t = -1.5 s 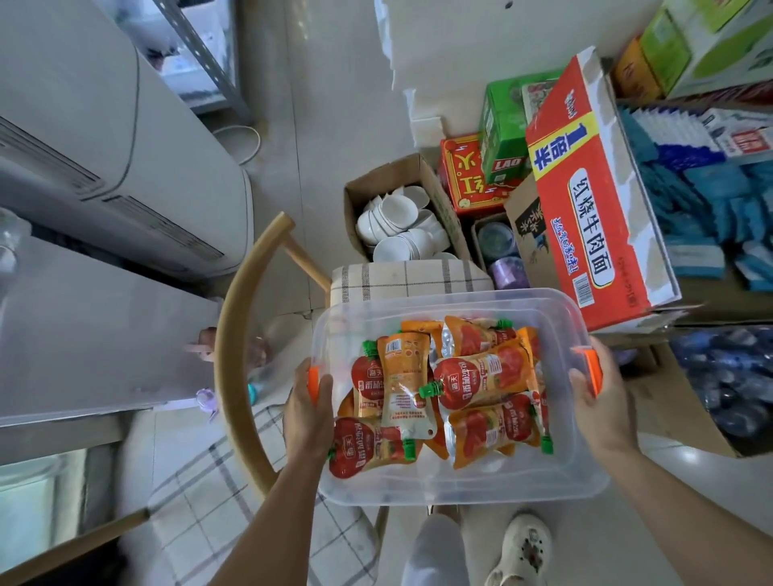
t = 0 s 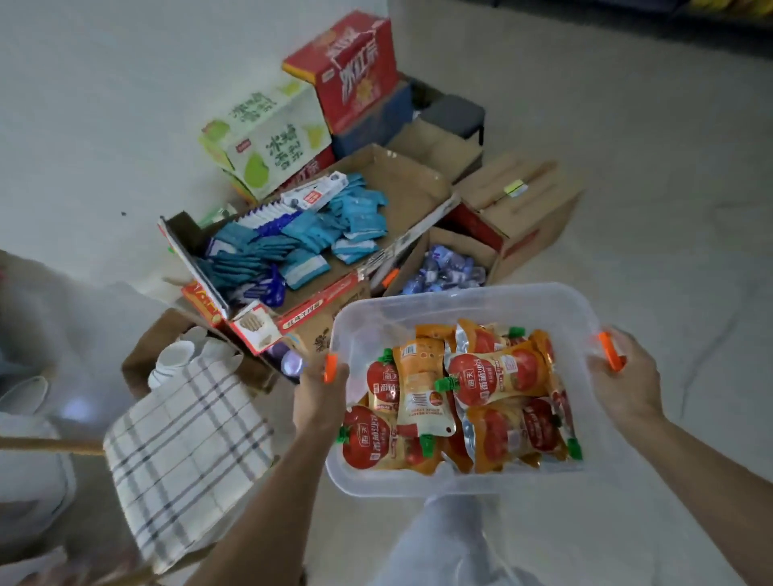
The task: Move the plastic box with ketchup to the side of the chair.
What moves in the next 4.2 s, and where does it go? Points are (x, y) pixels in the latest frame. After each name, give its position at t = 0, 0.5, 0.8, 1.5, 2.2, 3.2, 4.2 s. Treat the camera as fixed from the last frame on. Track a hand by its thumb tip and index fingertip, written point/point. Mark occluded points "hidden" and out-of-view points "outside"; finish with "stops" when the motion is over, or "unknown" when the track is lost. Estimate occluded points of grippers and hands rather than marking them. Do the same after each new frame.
clear plastic box with orange latches: (471, 389) (614, 231) (696, 149) outside outside outside outside
left hand: (343, 362)/(345, 364) (492, 203)/(496, 212) (582, 125)/(581, 137) outside outside outside outside
right hand: (590, 358)/(600, 329) (735, 238)/(750, 220) outside outside outside outside outside

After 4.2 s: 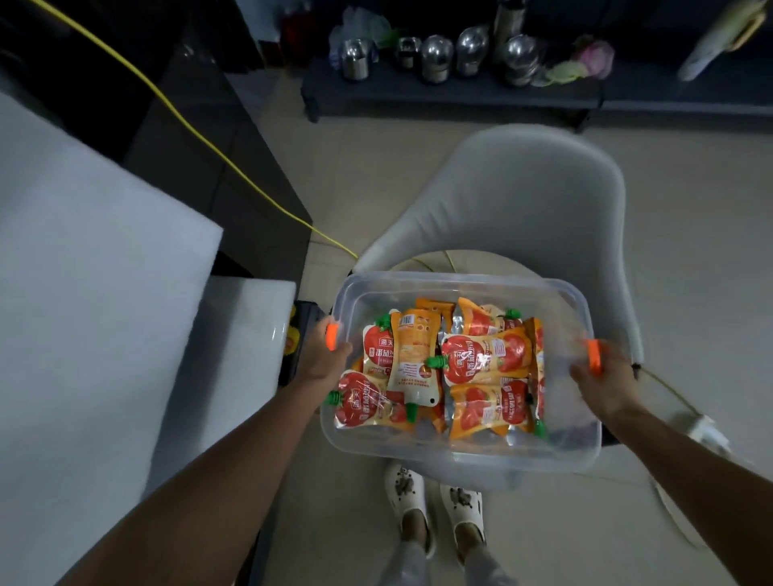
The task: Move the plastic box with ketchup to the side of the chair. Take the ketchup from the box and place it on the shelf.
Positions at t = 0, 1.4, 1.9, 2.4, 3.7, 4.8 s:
clear plastic box with orange latches: (461, 372) (484, 393) stops
ketchup pouch with green cap: (370, 404) (398, 403) (359, 394) outside hidden hidden
ketchup pouch with green cap: (486, 355) (480, 369) (467, 363) outside hidden hidden
left hand: (348, 341)/(341, 326) (389, 379)/(387, 381) (325, 375)/(315, 376) outside unknown
right hand: (573, 369)/(582, 355) (483, 376)/(475, 343) (463, 353)/(455, 353) outside unknown

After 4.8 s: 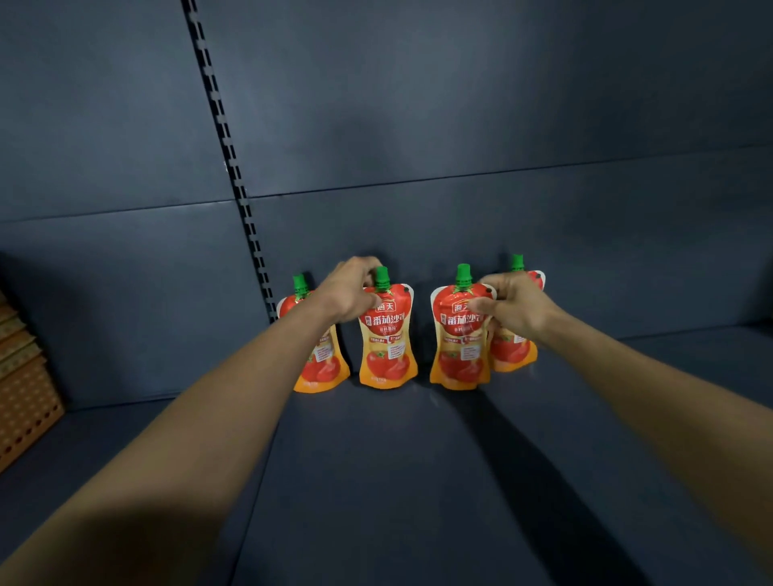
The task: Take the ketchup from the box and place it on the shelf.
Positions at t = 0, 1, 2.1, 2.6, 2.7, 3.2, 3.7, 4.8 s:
ketchup pouch with green cap: (461, 335) (441, 325) (443, 326) (434, 321) stops
ketchup pouch with green cap: (517, 326) (510, 318) (499, 317) stops
left hand: (380, 300)/(384, 283) (440, 282)/(436, 248) (445, 284)/(446, 238) (747, 450)/(702, 383) outside unknown
right hand: (471, 302)/(475, 310) (516, 264)/(524, 233) (521, 297)/(526, 283) outside outside unknown

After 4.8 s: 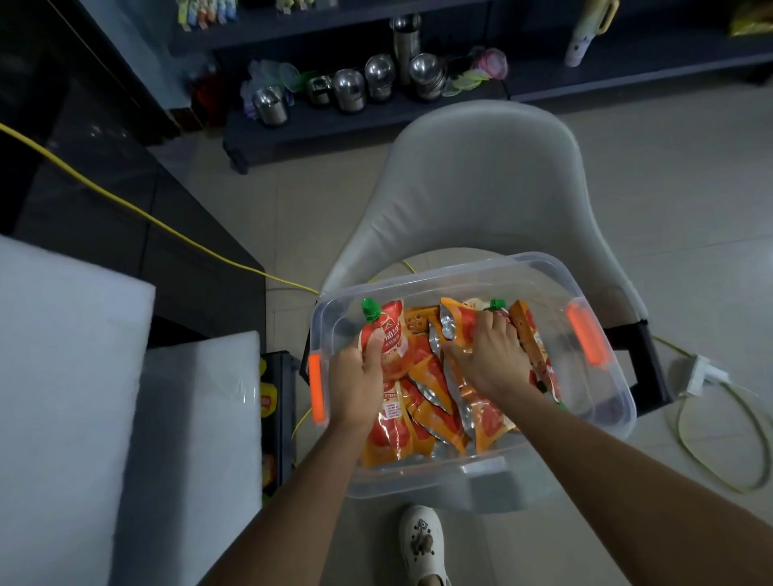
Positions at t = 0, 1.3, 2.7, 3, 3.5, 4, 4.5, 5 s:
ketchup pouch with green cap: (396, 344) (369, 401) hidden hidden hidden hidden hidden hidden
ketchup pouch with green cap: (473, 326) (415, 390) hidden hidden hidden hidden hidden hidden
left hand: (377, 326)/(382, 357) (379, 335)/(406, 362) unknown
right hand: (445, 338)/(482, 313) (449, 461)/(421, 415) unknown

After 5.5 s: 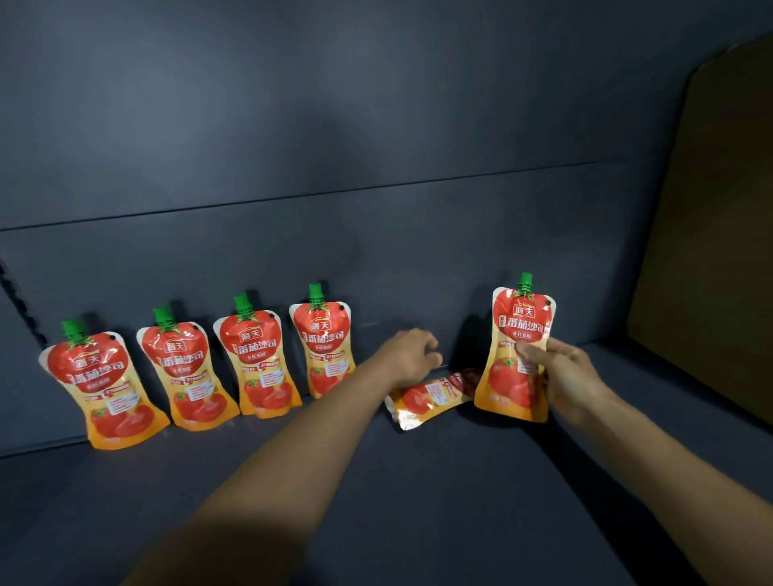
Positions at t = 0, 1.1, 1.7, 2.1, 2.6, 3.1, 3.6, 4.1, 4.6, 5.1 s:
ketchup pouch with green cap: (517, 353) (490, 337) (459, 331) stops
ketchup pouch with green cap: (429, 399) (414, 351) (396, 343) (397, 341) (398, 341) (394, 330) stops
left hand: (440, 355)/(433, 345) (418, 333)/(405, 316) (394, 318)/(389, 290) (390, 310)/(387, 280) (389, 309)/(384, 275) (461, 385)/(438, 334) outside unknown
right hand: (514, 347)/(509, 343) (488, 342)/(487, 327) (459, 340)/(457, 322) (458, 338)/(456, 321) (461, 344)/(466, 323) (511, 397)/(526, 353) outside unknown

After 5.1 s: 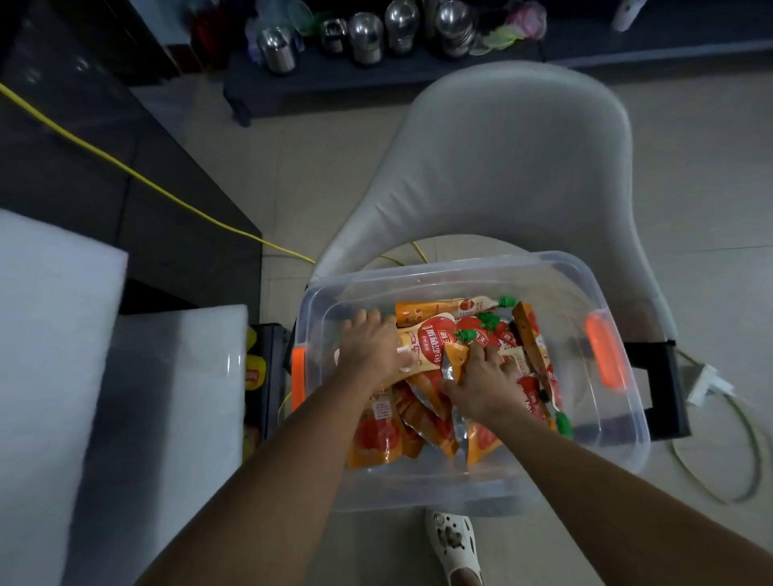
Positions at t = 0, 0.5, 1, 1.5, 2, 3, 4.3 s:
ketchup pouch with green cap: (417, 347) (400, 372) (328, 390) hidden hidden hidden hidden
ketchup pouch with green cap: (489, 401) (466, 389) (379, 411) hidden hidden hidden hidden
left hand: (417, 355)/(392, 320) (420, 374)/(405, 362) (379, 383)/(388, 374) unknown
right hand: (438, 380)/(474, 340) (471, 360)/(467, 350) (368, 494)/(351, 438) unknown

